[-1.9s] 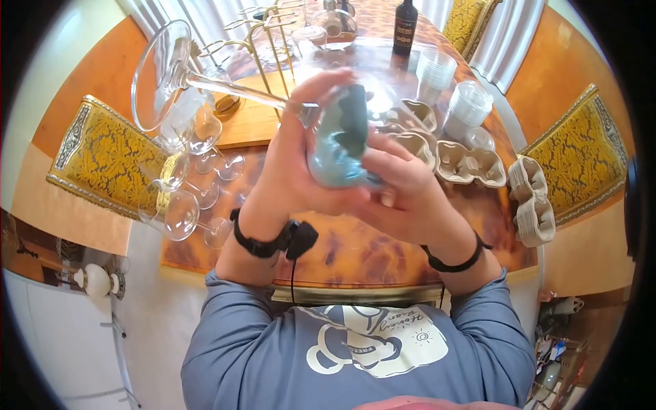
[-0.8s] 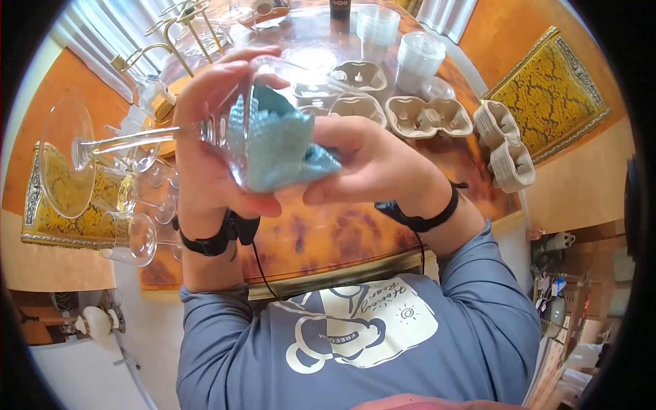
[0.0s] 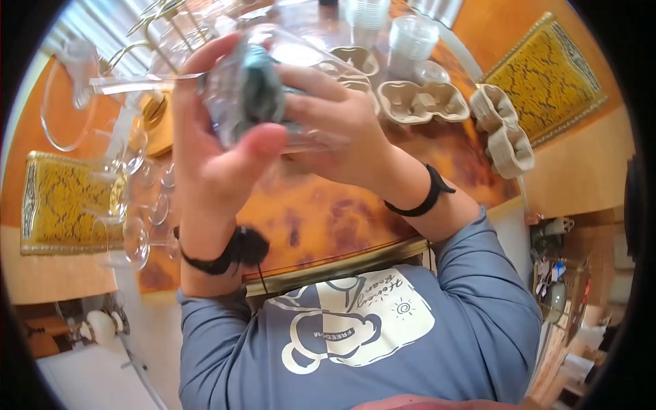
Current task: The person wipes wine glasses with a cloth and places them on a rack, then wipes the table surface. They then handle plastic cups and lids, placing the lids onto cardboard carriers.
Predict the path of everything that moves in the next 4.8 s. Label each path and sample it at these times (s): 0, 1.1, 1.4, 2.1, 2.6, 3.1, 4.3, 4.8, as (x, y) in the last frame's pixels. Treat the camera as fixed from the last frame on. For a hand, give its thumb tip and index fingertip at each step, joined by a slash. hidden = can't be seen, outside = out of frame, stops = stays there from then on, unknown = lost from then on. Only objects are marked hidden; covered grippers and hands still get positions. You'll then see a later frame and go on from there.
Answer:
light blue cloth: (259, 90) (266, 126) (252, 99) (251, 131) (245, 130) (290, 104) outside outside
clear wine glass: (228, 90) (213, 116) (217, 85) (204, 108) (200, 106) (177, 64) (213, 48) (222, 18)
left hand: (258, 132)/(225, 37) (284, 209)/(223, 29) (230, 140)/(216, 35) (248, 202)/(188, 39) (241, 177)/(200, 39) (213, 75)/(170, 37) (219, 68)/(168, 35) (202, 74)/(210, 60)
right hand: (277, 143)/(254, 109) (284, 175)/(257, 146) (283, 145)/(258, 109) (285, 192)/(255, 158) (292, 195)/(250, 137) (290, 104)/(289, 91) outside outside

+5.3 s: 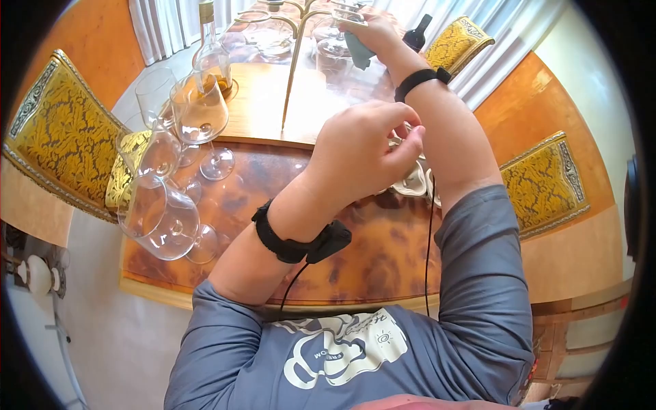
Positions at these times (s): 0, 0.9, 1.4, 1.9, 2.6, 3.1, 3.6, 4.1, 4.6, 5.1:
light blue cloth: (358, 48) (350, 53) (357, 56) (317, 129) (282, 320) (521, 204) (470, 165) (426, 174) (426, 158) (416, 156)
clear wine glass: (334, 49) (326, 41) (322, 51) (300, 36) stops
clear wine glass: (169, 223) (169, 223) (169, 223) (169, 223) (194, 187) (397, 106) (383, 117) (393, 125) (396, 123) (386, 122)
left hand: (413, 130)/(413, 124) (429, 149)/(424, 143) (428, 153)/(419, 149) (438, 300)/(432, 285) (159, 247)/(254, 223) (537, 122)/(449, 54) (449, 172)/(421, 84) (474, 246)/(460, 107) (491, 228)/(450, 83) (470, 189)/(438, 85)
right hand: (341, 25)/(346, 21) (334, 29)/(335, 26) (341, 34)/(344, 36) (270, 133)/(279, 112) (259, 347)/(253, 302) (552, 188)/(544, 175) (493, 160)/(497, 154) (424, 181)/(436, 164) (422, 182)/(421, 164) (413, 176)/(417, 155)

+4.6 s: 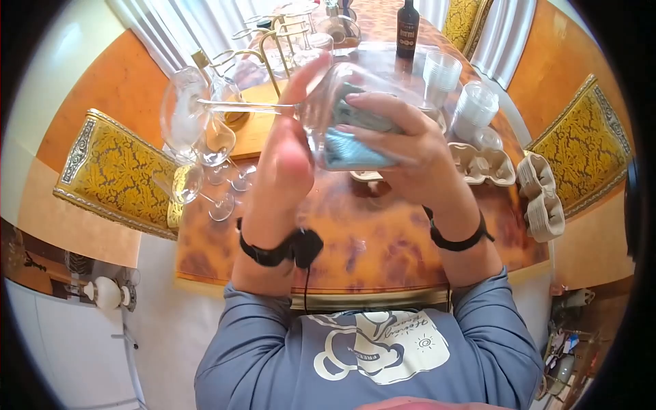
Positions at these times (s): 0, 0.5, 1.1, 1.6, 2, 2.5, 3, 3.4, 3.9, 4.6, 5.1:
light blue cloth: (357, 133) (360, 133) (349, 125) (346, 136) (335, 120) (338, 142) (346, 154) (331, 127) (336, 144) (353, 126) (352, 127)
clear wine glass: (323, 111) (329, 111) (321, 107) (320, 121) (318, 101) (319, 127) (314, 133) (311, 108) (311, 120) (317, 104) (325, 106)
left hand: (346, 188)/(327, 56) (354, 151)/(339, 60) (343, 124)/(329, 74) (355, 164)/(332, 70) (370, 143)/(321, 68) (367, 172)/(327, 69) (358, 197)/(330, 70) (359, 142)/(317, 72) (365, 162)/(321, 71) (364, 168)/(309, 59) (350, 150)/(339, 72)
right hand: (367, 158)/(345, 141) (371, 154)/(352, 133) (361, 152)/(350, 131) (364, 183)/(346, 158) (352, 163)/(349, 125) (348, 186)/(340, 151) (367, 198)/(344, 159) (344, 175)/(334, 145) (357, 182)/(342, 147) (358, 163)/(357, 125) (365, 150)/(357, 129)

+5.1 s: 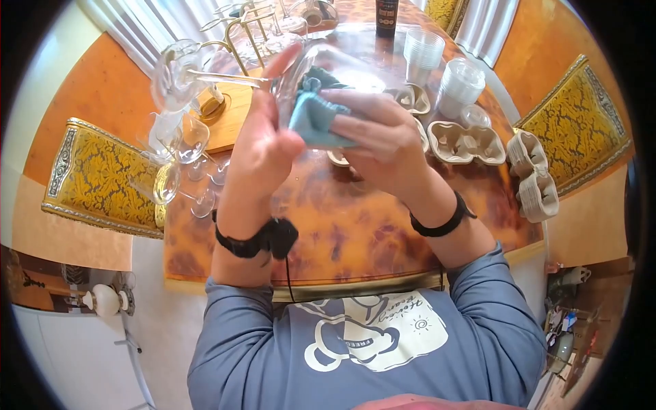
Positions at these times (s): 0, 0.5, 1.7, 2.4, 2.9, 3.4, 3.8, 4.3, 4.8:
light blue cloth: (319, 111) (315, 121) (317, 118) (318, 129) (318, 149) (315, 125) (314, 121) (324, 143) (324, 133)
clear wine glass: (292, 90) (278, 101) (282, 102) (283, 118) (285, 130) (280, 109) (284, 116) (287, 125) (292, 127)
left hand: (310, 137)/(301, 52) (320, 174)/(261, 38) (289, 125)/(298, 55) (320, 177)/(289, 56) (321, 201)/(300, 62) (330, 155)/(280, 58) (334, 169)/(282, 48) (321, 195)/(306, 59) (337, 155)/(314, 64)
right hand: (335, 135)/(322, 113) (336, 156)/(321, 117) (327, 147)/(317, 120) (345, 169)/(313, 138) (343, 190)/(318, 159) (336, 176)/(320, 129) (327, 165)/(314, 141) (344, 166)/(323, 138) (348, 180)/(328, 143)

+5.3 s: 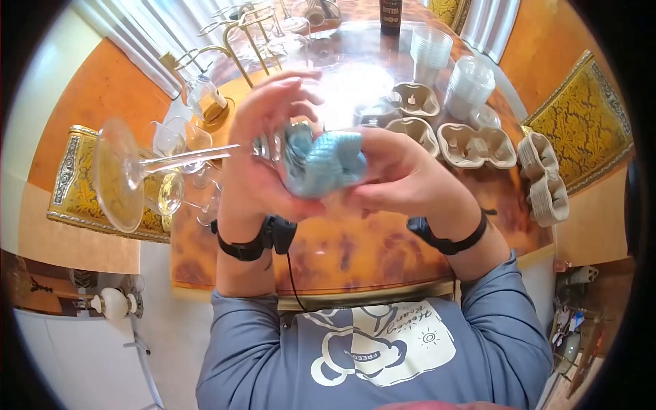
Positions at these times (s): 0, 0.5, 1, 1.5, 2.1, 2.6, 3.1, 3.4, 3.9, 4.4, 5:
light blue cloth: (323, 161) (339, 154) (338, 156) (340, 145) (331, 150) (333, 137) (326, 131) (337, 147) (332, 188) (351, 168) (360, 155)
clear wine glass: (279, 143) (297, 135) (294, 141) (296, 135) (287, 141) (291, 134) (290, 129) (288, 154) (291, 192) (302, 181) (306, 168)
left hand: (340, 192)/(282, 53) (352, 215)/(312, 71) (326, 207)/(300, 64) (339, 196)/(307, 68) (340, 189)/(287, 61) (326, 182)/(287, 63) (296, 167)/(289, 63) (350, 232)/(273, 49) (346, 239)/(315, 94) (354, 258)/(305, 81) (356, 245)/(293, 61)
right hand: (357, 208)/(320, 156) (355, 179)/(326, 129) (358, 182)/(338, 157) (357, 176)/(333, 138) (355, 187)/(328, 148) (355, 162)/(326, 136) (342, 174)/(322, 148) (368, 190)/(351, 155) (359, 206)/(331, 160) (368, 226)/(347, 189) (380, 207)/(357, 174)

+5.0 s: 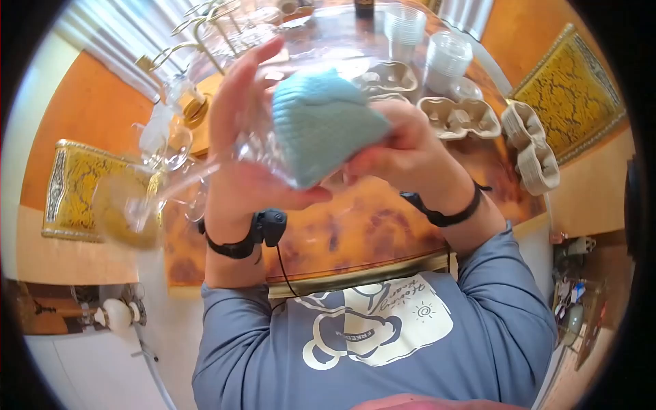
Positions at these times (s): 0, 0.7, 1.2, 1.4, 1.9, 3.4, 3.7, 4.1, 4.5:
light blue cloth: (324, 123) (306, 125) (301, 116) (306, 132) (301, 110) (300, 119) (318, 102) (417, 51) (402, 65)
clear wine glass: (266, 138) (263, 96) (255, 97) (251, 119) (253, 94) (261, 96) (253, 80) (295, 102) (339, 141)
left hand: (328, 214)/(246, 41) (274, 142)/(267, 52) (279, 136)/(252, 52) (315, 168)/(260, 63) (314, 142)/(253, 54) (268, 145)/(254, 46) (257, 97)/(242, 56) (314, 119)/(291, 63) (342, 189)/(348, 112)
right hand: (348, 172)/(324, 143) (324, 150)/(310, 124) (329, 143)/(308, 123) (328, 178)/(299, 153) (310, 166)/(294, 132) (316, 152)/(307, 121) (323, 135)/(314, 108) (420, 64)/(415, 39) (383, 87)/(387, 42)

